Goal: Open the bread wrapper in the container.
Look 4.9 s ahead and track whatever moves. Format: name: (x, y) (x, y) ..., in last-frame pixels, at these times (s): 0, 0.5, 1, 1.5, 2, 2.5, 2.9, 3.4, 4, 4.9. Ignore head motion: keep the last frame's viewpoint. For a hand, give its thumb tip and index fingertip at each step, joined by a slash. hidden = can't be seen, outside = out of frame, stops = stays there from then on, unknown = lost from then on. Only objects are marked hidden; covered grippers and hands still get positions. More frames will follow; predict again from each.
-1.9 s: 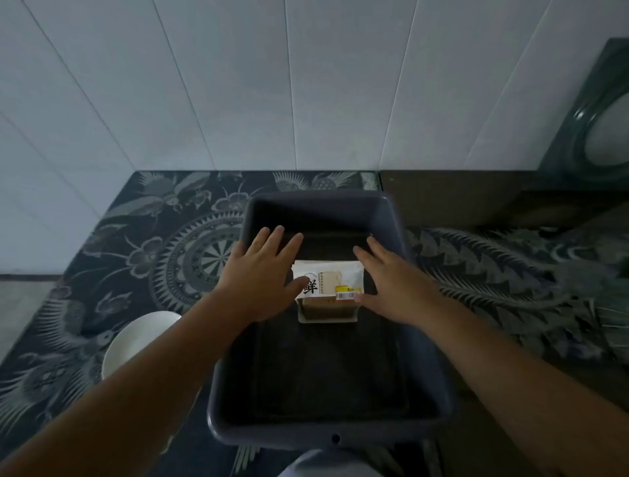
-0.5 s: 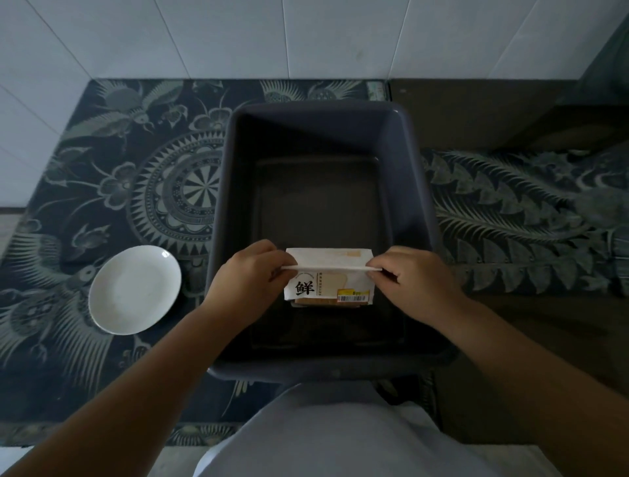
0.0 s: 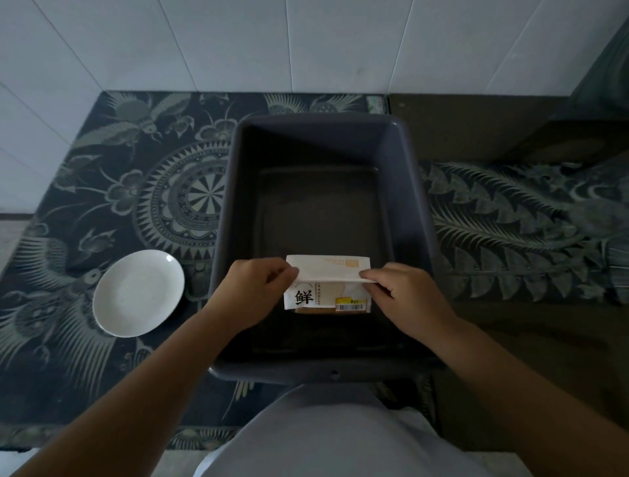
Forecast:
white paper bread bag: (328, 284) (327, 284) (328, 284) (329, 283) (329, 281) (329, 280) (330, 283) (329, 293) stops
left hand: (292, 271)/(294, 279) (289, 280)/(290, 276) (290, 281)/(289, 277) (273, 275)/(275, 268) (280, 281)/(279, 262) (293, 271)/(294, 245) (298, 281)/(301, 265) (291, 289)/(298, 269) (288, 273)/(303, 262) (288, 268)/(295, 259)
right hand: (367, 283)/(361, 270) (357, 283)/(364, 278) (362, 283)/(372, 285) (388, 276)/(385, 265) (379, 274)/(383, 261) (364, 270)/(363, 250) (360, 275)/(362, 271) (363, 288)/(362, 273) (357, 270)/(356, 268) (367, 267)/(364, 261)

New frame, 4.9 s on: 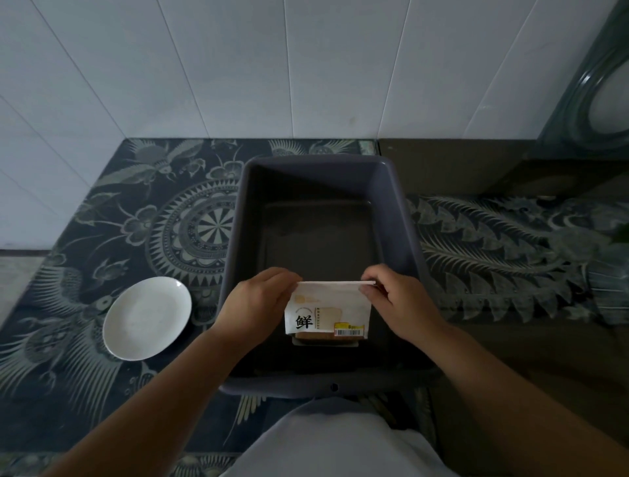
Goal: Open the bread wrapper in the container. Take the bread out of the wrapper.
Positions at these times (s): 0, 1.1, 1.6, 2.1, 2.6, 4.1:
white paper bread bag: (328, 312) (328, 310) (319, 310) (316, 307) (329, 301) (332, 279)
left hand: (291, 285)/(297, 278) (295, 282)/(302, 289) (288, 271)/(294, 278) (301, 258)/(296, 239) (325, 269)/(306, 236) (302, 326)/(298, 326)
right hand: (361, 285)/(359, 280) (359, 280)/(364, 288) (352, 277)/(356, 285) (345, 282)/(341, 287) (330, 284)/(327, 285) (367, 233)/(366, 237)

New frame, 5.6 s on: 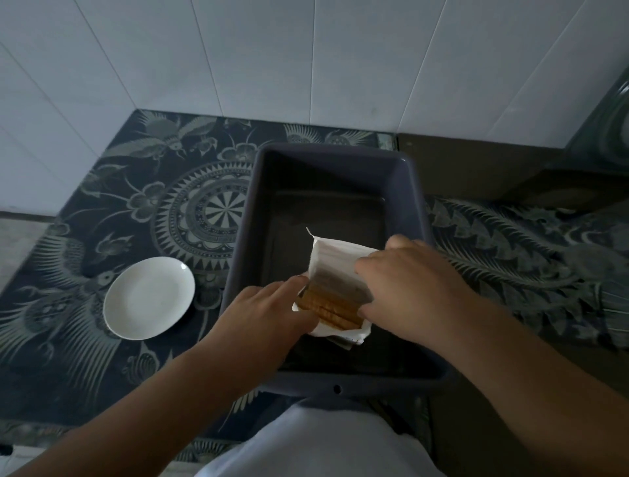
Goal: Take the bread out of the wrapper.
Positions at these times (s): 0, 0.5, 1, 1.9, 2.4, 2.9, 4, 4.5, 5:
white paper bread bag: (336, 287) (342, 273) (344, 289) (340, 296) (367, 284) (355, 293) (363, 293) stops
stack of bread slices: (329, 307) hidden hidden hidden hidden (340, 304) (371, 250) (377, 215) (371, 259)
left hand: (280, 361)/(297, 338) (300, 351)/(334, 318) (291, 363)/(324, 334) (327, 344)/(298, 250) (291, 303)/(286, 309) (291, 316)/(290, 316) (268, 281)/(268, 263) (355, 241)/(334, 160) (350, 249)/(353, 220)

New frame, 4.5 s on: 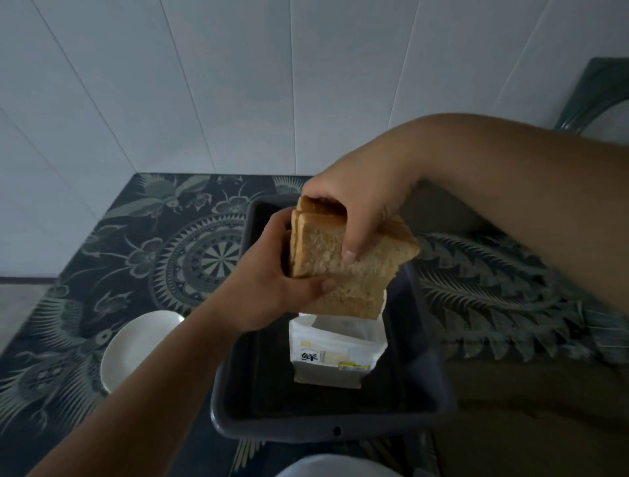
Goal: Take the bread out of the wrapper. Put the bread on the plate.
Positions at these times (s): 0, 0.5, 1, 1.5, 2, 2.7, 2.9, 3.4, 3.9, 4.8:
stack of bread slices: (346, 264) (347, 300) (326, 309) (237, 346) (103, 404) (110, 379) (116, 353) (135, 332) (145, 328) (142, 326)
left hand: (335, 284)/(314, 216) (332, 291)/(334, 264) (310, 301)/(320, 283) (212, 339)/(230, 327) (72, 391)/(97, 384) (84, 370)/(102, 370) (94, 341)/(107, 338) (115, 330)/(133, 318) (126, 321)/(139, 315) (124, 324)/(133, 315)
right hand: (340, 264)/(309, 223) (314, 244)/(311, 214) (372, 302)/(344, 297) (243, 342)/(257, 326) (90, 404)/(145, 382) (118, 367)/(151, 358) (130, 347)/(154, 337) (146, 335)/(157, 317) (150, 330)/(178, 313) (144, 329)/(174, 316)

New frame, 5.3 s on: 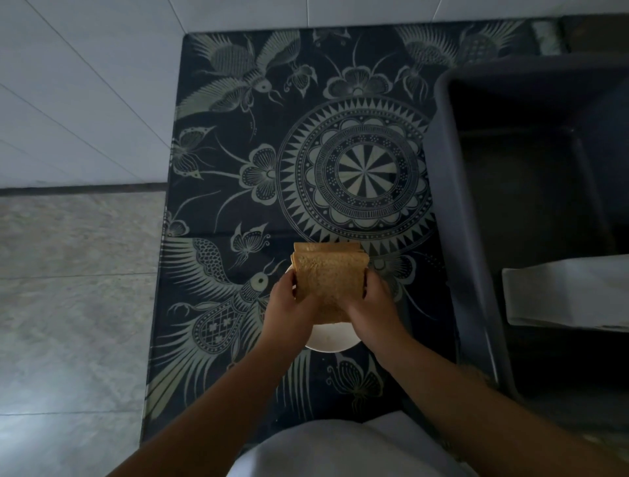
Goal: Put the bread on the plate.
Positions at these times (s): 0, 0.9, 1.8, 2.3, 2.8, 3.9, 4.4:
stack of bread slices: (330, 282) (330, 280) (330, 291) (331, 293) (332, 302) (332, 312) (330, 311)
left hand: (319, 292)/(315, 273) (322, 292)/(308, 269) (322, 317)/(310, 292) (321, 318)/(304, 292) (326, 349)/(308, 316) (317, 334)/(300, 298) (320, 310)/(316, 287)
right hand: (332, 288)/(348, 261) (339, 292)/(350, 269) (345, 312)/(351, 291) (341, 318)/(355, 288) (344, 341)/(354, 310) (335, 334)/(351, 294) (336, 300)/(345, 273)

